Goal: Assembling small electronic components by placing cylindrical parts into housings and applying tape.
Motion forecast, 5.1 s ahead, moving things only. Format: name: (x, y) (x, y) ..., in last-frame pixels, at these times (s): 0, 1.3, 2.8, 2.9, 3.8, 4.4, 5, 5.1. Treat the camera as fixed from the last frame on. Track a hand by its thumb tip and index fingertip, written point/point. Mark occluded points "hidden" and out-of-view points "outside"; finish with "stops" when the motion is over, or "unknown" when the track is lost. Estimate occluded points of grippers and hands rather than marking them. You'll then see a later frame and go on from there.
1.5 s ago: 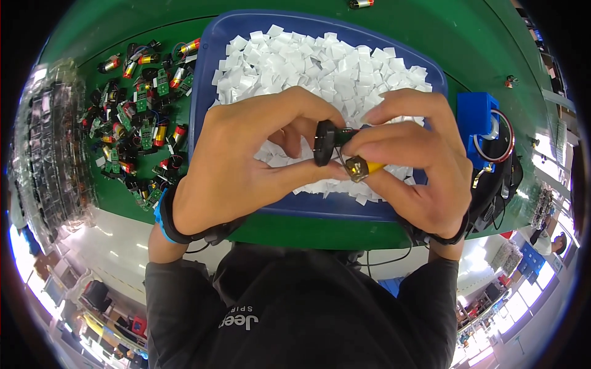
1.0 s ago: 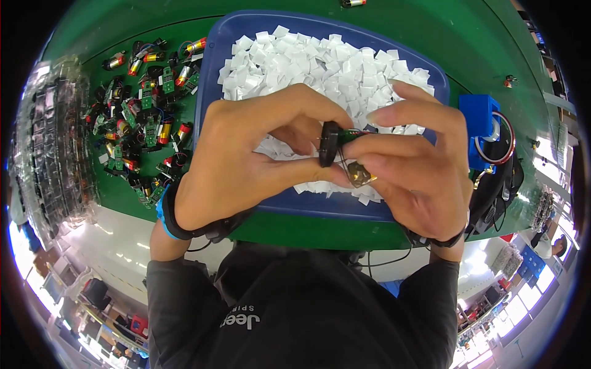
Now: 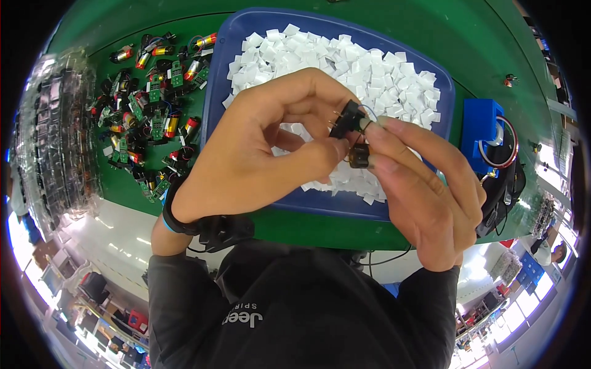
battery and circuit board assembly with black cap: (355, 135) (364, 132) (359, 99) (341, 65) outside stops
battery and circuit board assembly with black cap: hidden hidden outside outside (365, 74) (403, 97) (383, 86) (391, 91)
left hand: (320, 150)/(354, 105) (348, 160)/(358, 110) (327, 110)/(332, 67) (309, 71)/(305, 40) (309, 86)/(343, 50) (339, 110)/(356, 103) (342, 107)/(343, 86) (346, 110)/(348, 84)
right hand: (369, 159)/(389, 156) (395, 136)/(394, 126) (350, 142)/(366, 123) (351, 143)/(367, 124) (369, 124)/(386, 95) (377, 115)/(376, 100) (408, 104)/(406, 87) (412, 94)/(410, 73)

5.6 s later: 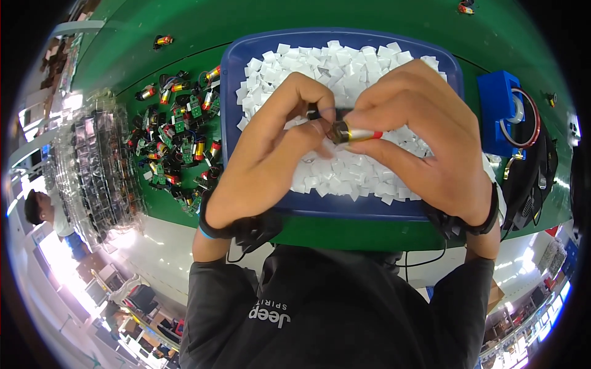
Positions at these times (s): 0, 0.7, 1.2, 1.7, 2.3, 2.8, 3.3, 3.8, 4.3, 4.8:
battery and circuit board assembly with black cap: (345, 125) (319, 122) (313, 94) (337, 118) (291, 41) (168, 48) stops
battery and circuit board assembly with black cap: (211, 74) (211, 74) (211, 74) (211, 74) (211, 74) (211, 74) (225, 52) (367, 88) (350, 95) (352, 107)
left hand: (313, 119)/(329, 112) (330, 137)/(343, 103) (315, 121)/(314, 69) (330, 138)/(323, 88) (287, 64)/(280, 36) (196, 66)/(194, 52) (211, 83)/(205, 71) (333, 113)/(330, 95) (336, 119)/(337, 102) (325, 120)/(332, 101)
right hand: (362, 147)/(362, 120) (367, 133)/(357, 119) (371, 130)/(383, 91) (361, 132)/(372, 94) (360, 125)/(362, 77) (359, 149)/(352, 129) (352, 141)/(353, 114) (406, 126)/(408, 105) (384, 128)/(387, 107) (393, 94)/(386, 64)

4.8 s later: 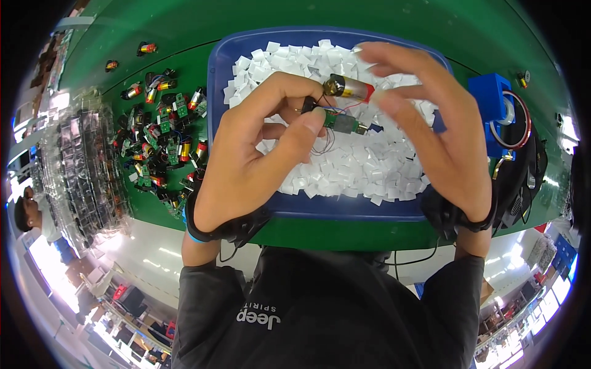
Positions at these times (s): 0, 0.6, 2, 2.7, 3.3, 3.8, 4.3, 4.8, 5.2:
battery and circuit board assembly with black cap: (340, 107) (344, 127) (330, 152) (341, 131) (327, 102) (325, 113) (322, 119) (215, 8) outside
left hand: (312, 120)/(319, 101) (319, 131)/(317, 115) (312, 118)/(330, 130) (323, 150)/(346, 119) (324, 137)/(324, 83) (326, 144)/(319, 83) (326, 135)/(322, 91) outside outside
right hand: (383, 94)/(377, 63) (349, 135)/(356, 104) (348, 170)/(344, 151) (351, 149)/(351, 134) (381, 133)/(398, 97) (359, 137)/(355, 112) (360, 133)/(334, 123) (336, 171)/(315, 142) (335, 177)/(320, 152)

